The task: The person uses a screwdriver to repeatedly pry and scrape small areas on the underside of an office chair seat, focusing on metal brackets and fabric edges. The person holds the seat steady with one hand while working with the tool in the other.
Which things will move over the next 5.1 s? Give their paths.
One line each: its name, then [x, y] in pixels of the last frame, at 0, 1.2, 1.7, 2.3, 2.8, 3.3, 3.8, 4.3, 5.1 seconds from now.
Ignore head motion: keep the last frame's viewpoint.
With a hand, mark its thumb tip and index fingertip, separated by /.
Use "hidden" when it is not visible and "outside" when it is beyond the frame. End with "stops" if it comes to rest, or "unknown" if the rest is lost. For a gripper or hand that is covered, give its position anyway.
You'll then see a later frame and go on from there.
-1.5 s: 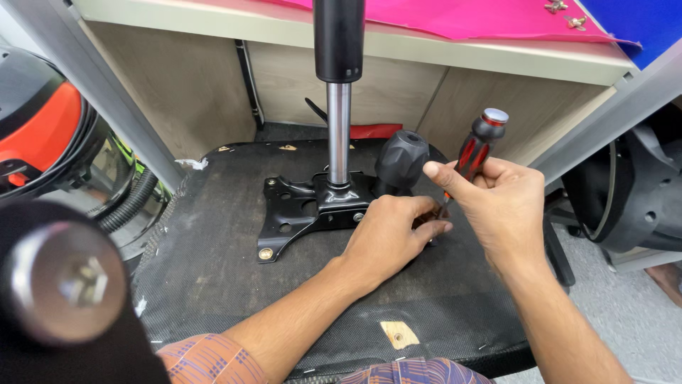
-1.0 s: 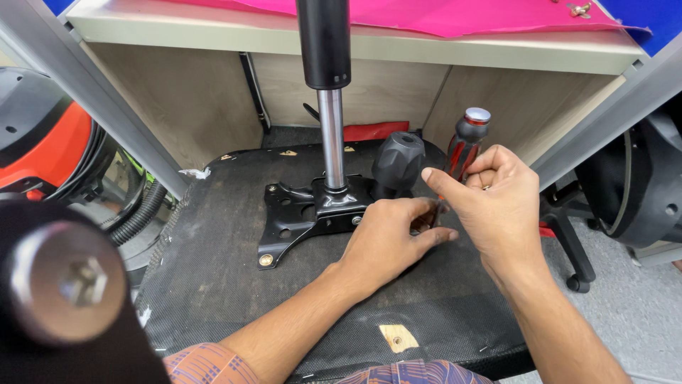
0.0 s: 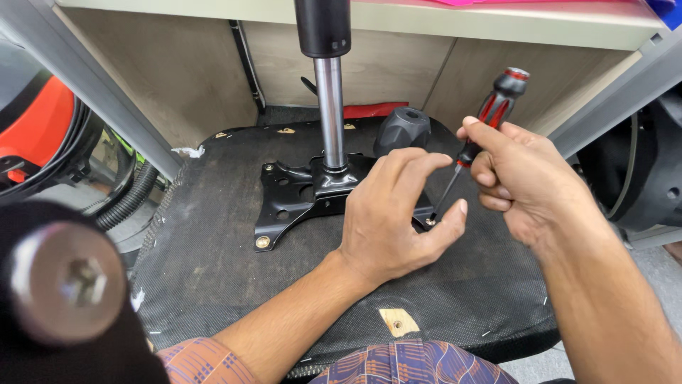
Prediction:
red and black screwdriver: [480, 133] [456, 131] [470, 137] [458, 195] [442, 189] [450, 205] [439, 229] [435, 226] [425, 236]
brass screw: hidden hidden hidden [393, 337] [396, 336] [401, 343] [406, 330] [407, 328] hidden
left hand: [459, 209]/[443, 160] [375, 159]/[381, 155] [336, 287]/[334, 269] [394, 329]/[401, 307] [395, 340]/[400, 332] [407, 349]/[389, 309] [402, 341]/[415, 266] [406, 340]/[422, 323] [414, 340]/[417, 323]
right hand: [471, 121]/[465, 138] [435, 134]/[440, 151] [459, 131]/[492, 112] [471, 136]/[485, 110] [470, 130]/[463, 109] [472, 138]/[504, 94] [439, 165]/[484, 129] [425, 155]/[485, 126] [451, 174]/[451, 121]

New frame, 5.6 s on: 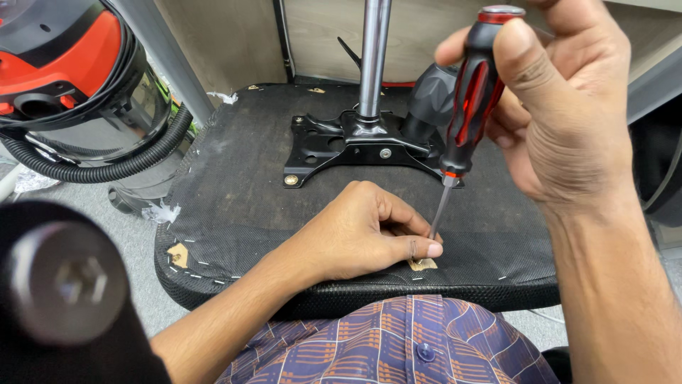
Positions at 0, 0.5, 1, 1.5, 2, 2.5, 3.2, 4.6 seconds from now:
red and black screwdriver: [466, 128] [472, 126] [493, 130] [485, 126] [471, 127] [477, 123] [466, 131] [443, 125]
brass screw: hidden hidden hidden [548, 107] hidden hidden hidden [497, 110]
left hand: [434, 253]/[432, 244] [432, 256]/[435, 248] [442, 253]/[440, 240] [436, 253]/[430, 241] [433, 250]/[431, 238] [435, 251]/[426, 239] [430, 253]/[439, 240] [431, 254]/[445, 230]
right hand: [516, 55]/[515, 13] [499, 24]/[508, 14] [519, 33]/[532, 31] [552, 21]/[534, 15] [500, 40]/[500, 17] [495, 27]/[515, 9] [472, 45]/[479, 29] [480, 42]/[469, 24]

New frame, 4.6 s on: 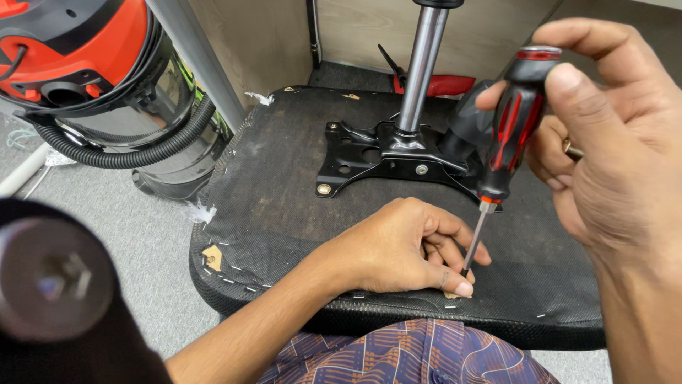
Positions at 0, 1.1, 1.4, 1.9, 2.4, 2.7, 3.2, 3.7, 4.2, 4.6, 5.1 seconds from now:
red and black screwdriver: [503, 160] [508, 166] [525, 166] [530, 167] [541, 163] [534, 162] [544, 172] [544, 167] [540, 165] [548, 161] [554, 167]
brass screw: hidden [454, 277] hidden hidden hidden [476, 273] [475, 274] [476, 271] hidden hidden hidden
brass screw: [573, 150] [583, 157] [586, 158] hidden hidden hidden hidden hidden hidden [615, 160] hidden
left hand: [470, 293]/[486, 263] [469, 306]/[479, 273] [477, 291]/[493, 268] [475, 294]/[495, 273] [477, 286]/[494, 271] [483, 291]/[484, 271] [479, 291]/[482, 271] [480, 284]/[483, 264] [483, 288]/[490, 265] [480, 291]/[476, 263] [473, 290]/[474, 264]
right hand: [564, 73]/[548, 46] [562, 102]/[564, 54] [570, 97]/[577, 54] [596, 89]/[595, 41] [580, 72]/[607, 31] [582, 72]/[592, 42] [556, 68]/[598, 33] [591, 78]/[589, 42] [563, 96]/[610, 45] [608, 79]/[608, 39] [615, 66]/[614, 44]

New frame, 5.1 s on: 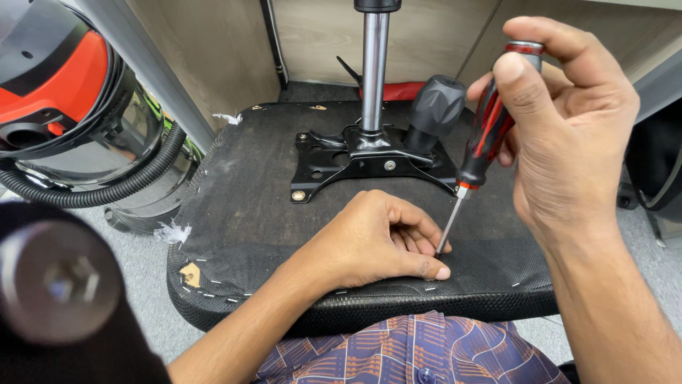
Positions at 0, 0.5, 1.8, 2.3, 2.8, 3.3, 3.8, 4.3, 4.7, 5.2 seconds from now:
red and black screwdriver: [482, 149] [484, 151] [477, 153] [474, 157] [475, 158] [470, 157] [466, 154] [467, 156] [467, 157] [480, 157]
right hand: [510, 56]/[511, 38] [498, 59]/[503, 53] [516, 65]/[521, 42] [492, 72]/[507, 46] [487, 92]/[525, 53] [476, 93]/[493, 41] [478, 76]/[483, 39] [495, 78]/[496, 46] [487, 90]/[488, 48] [488, 84]/[504, 46]

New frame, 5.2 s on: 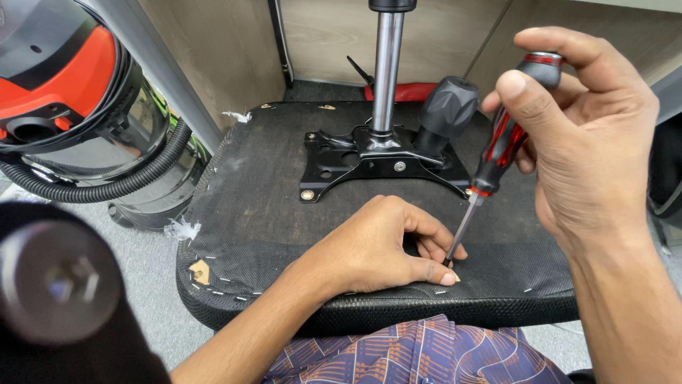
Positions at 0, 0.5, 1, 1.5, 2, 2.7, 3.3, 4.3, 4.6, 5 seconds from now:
red and black screwdriver: [497, 158] [490, 159] [483, 160] [501, 164] [500, 162] [486, 163] [474, 161] [495, 162] [487, 159] [491, 163]
left hand: [452, 284]/[453, 259] [453, 285]/[463, 266] [449, 285]/[471, 254] [452, 285]/[475, 251] [451, 285]/[468, 247] [454, 286]/[463, 246] [449, 280]/[476, 226] [440, 276]/[470, 232] [439, 276]/[457, 243] [447, 282]/[450, 256]
right hand: [508, 85]/[524, 47] [538, 75]/[520, 51] [524, 81]/[515, 48] [523, 68]/[525, 47] [539, 58]/[535, 50] [515, 70]/[513, 46] [504, 90]/[505, 55] [491, 93]/[511, 57] [498, 82]/[512, 58] [494, 75]/[502, 51]

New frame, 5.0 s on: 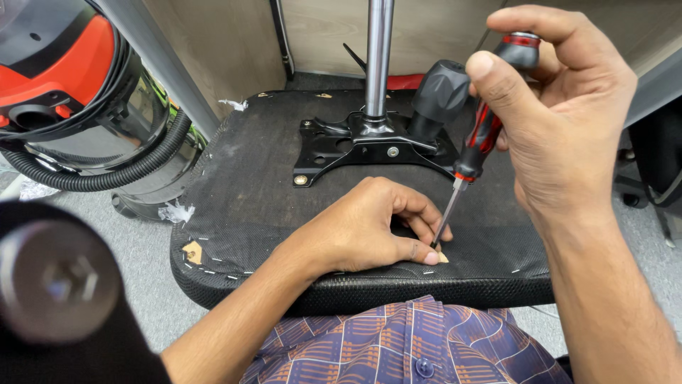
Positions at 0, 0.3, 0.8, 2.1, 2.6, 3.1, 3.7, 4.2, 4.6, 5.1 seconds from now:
red and black screwdriver: [478, 143] [467, 139] [466, 138] [479, 141] [472, 140] [475, 140] [473, 138] [460, 139] [462, 145] [478, 144]
left hand: [437, 265]/[442, 240] [441, 267]/[437, 243] [440, 265]/[437, 242] [440, 262]/[449, 243] [436, 259]/[452, 238] [444, 263]/[452, 236] [440, 268]/[439, 237] [437, 268]/[434, 239] [439, 263]/[448, 234] [442, 262]/[455, 230]
right hand: [480, 52]/[490, 29] [520, 58]/[502, 32] [494, 65]/[489, 26] [479, 41]/[472, 39] [475, 42]/[481, 39] [485, 47]/[504, 30] [505, 50]/[506, 29] [471, 55]/[485, 24] [451, 78]/[481, 25] [453, 88]/[491, 32]

